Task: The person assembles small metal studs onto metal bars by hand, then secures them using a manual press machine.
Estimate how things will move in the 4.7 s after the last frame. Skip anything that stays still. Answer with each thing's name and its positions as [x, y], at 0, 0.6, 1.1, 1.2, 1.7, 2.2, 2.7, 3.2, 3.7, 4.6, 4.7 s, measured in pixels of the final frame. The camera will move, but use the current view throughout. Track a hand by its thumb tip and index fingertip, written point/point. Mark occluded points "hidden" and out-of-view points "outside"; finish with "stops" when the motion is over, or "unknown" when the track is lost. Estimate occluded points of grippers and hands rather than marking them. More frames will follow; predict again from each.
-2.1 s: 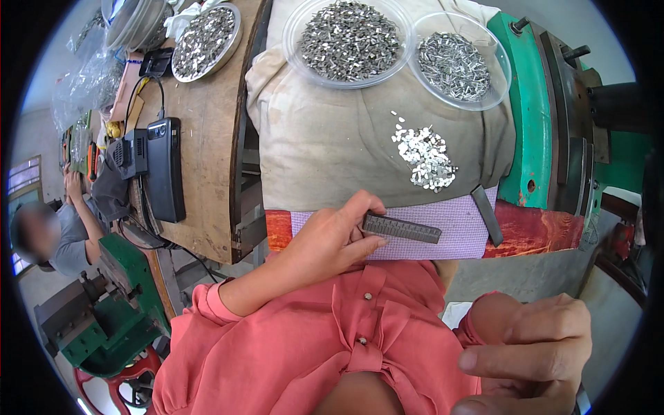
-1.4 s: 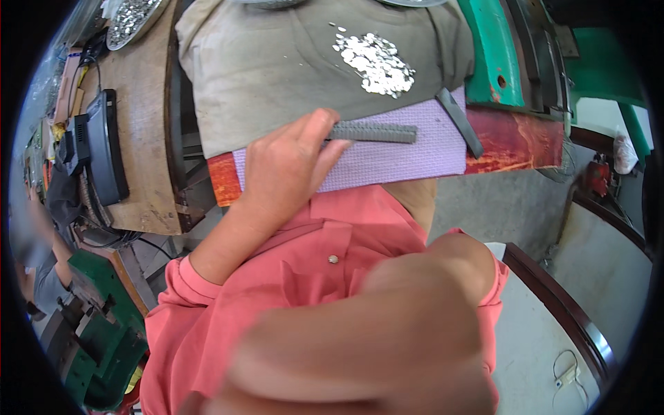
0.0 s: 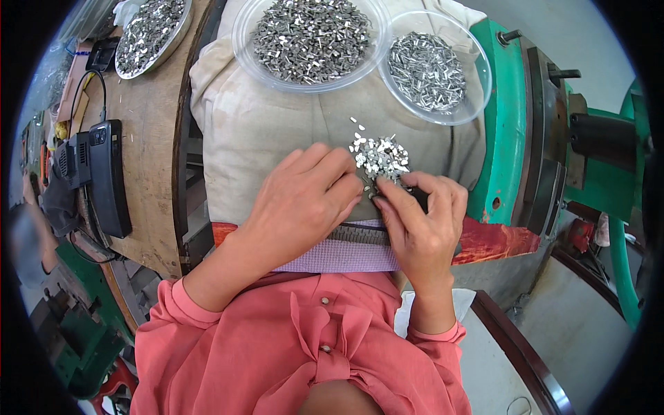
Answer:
slotted dark metal bar: [365, 234] [365, 234] [365, 234] [365, 234] [354, 233] [356, 234] [347, 232] [357, 233] stops
left hand: [345, 200]/[348, 190] [331, 203]/[339, 190] [310, 206]/[317, 190] [311, 206]/[317, 192] [326, 211]/[328, 200] [312, 203]/[318, 193] [319, 205]/[316, 196] [327, 240]/[324, 230] [323, 246]/[328, 219] [330, 247]/[334, 225] [329, 249]/[334, 226]
right hand: [384, 203]/[387, 185] [374, 212]/[376, 199] [360, 204]/[360, 194] [358, 205]/[359, 195] [350, 248]/[350, 236] [365, 207]/[355, 190] [342, 247]/[343, 236] [343, 255]/[345, 248] [340, 252]/[342, 241] [374, 209]/[382, 198] [376, 205]/[384, 194]

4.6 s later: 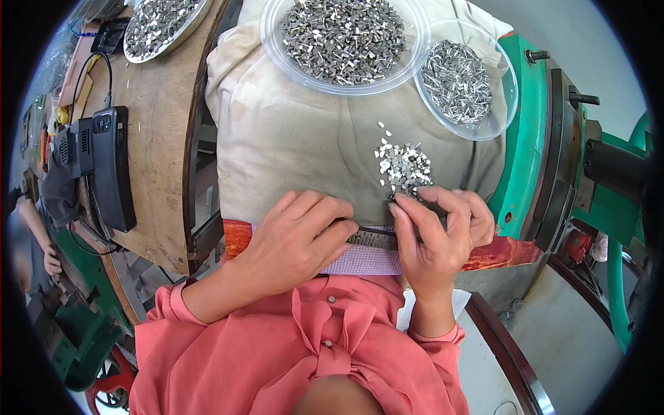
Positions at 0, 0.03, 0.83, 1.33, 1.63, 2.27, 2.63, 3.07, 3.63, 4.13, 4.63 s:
left hand: [343, 249]/[350, 228] [343, 250]/[350, 229] [346, 241]/[351, 231] [366, 176]/[372, 163] [374, 173]/[371, 164] [370, 181]/[367, 176] [367, 193]/[366, 187] [359, 251]/[362, 243] [352, 247]/[353, 239] [357, 252]/[361, 230] [351, 250]/[355, 238]
right hand: [390, 214]/[400, 204] [392, 209]/[401, 200] [379, 238]/[383, 227] [387, 198]/[388, 193] [392, 244]/[399, 239] [364, 247]/[367, 243] [398, 227]/[405, 221] [400, 212]/[405, 208] [374, 251]/[379, 245] [400, 227]/[407, 221] [405, 221]/[411, 215]

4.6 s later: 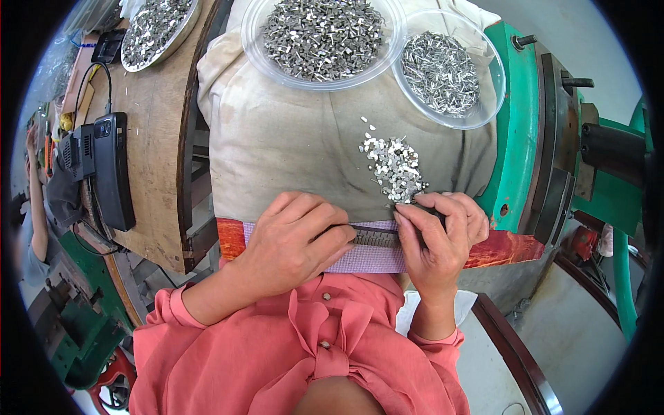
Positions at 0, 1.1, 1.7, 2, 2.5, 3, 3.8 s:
slotted dark metal bar: [371, 237] [379, 238] [379, 238] [361, 235] [369, 236] [382, 237] [391, 239]
left hand: [343, 248]/[346, 234] [371, 212]/[375, 204] [348, 199]/[350, 195] [354, 201]/[357, 193] [350, 234]/[349, 227] [360, 247]/[360, 239] [380, 215]/[386, 207]
right hand: [398, 218]/[402, 210] [394, 216]/[399, 213] [382, 245]/[385, 242] [375, 244]/[378, 241] [375, 246]/[380, 243] [407, 231]/[414, 226] [406, 218]/[410, 210]

